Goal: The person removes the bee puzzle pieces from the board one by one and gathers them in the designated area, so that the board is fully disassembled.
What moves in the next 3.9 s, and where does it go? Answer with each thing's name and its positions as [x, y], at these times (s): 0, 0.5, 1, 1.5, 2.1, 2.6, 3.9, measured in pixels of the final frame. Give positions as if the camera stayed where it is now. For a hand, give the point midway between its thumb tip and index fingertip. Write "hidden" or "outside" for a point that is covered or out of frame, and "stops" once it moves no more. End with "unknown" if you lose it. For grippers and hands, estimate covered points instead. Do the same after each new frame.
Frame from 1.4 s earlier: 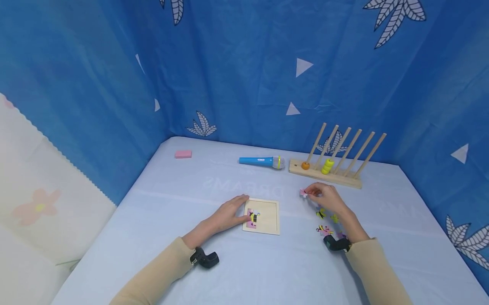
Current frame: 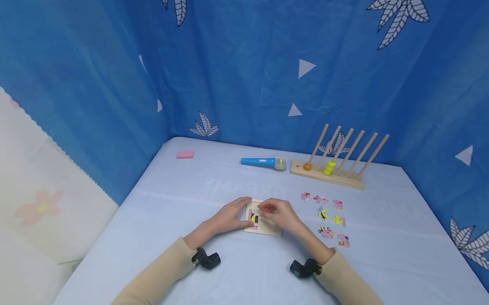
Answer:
pink puzzle piece with black and white bee markings: [254, 214] [254, 214] [254, 214] [297, 201] [307, 209] stops
right hand: [259, 213] [258, 216] [258, 216] [301, 202] [313, 211] [308, 205] [252, 223]

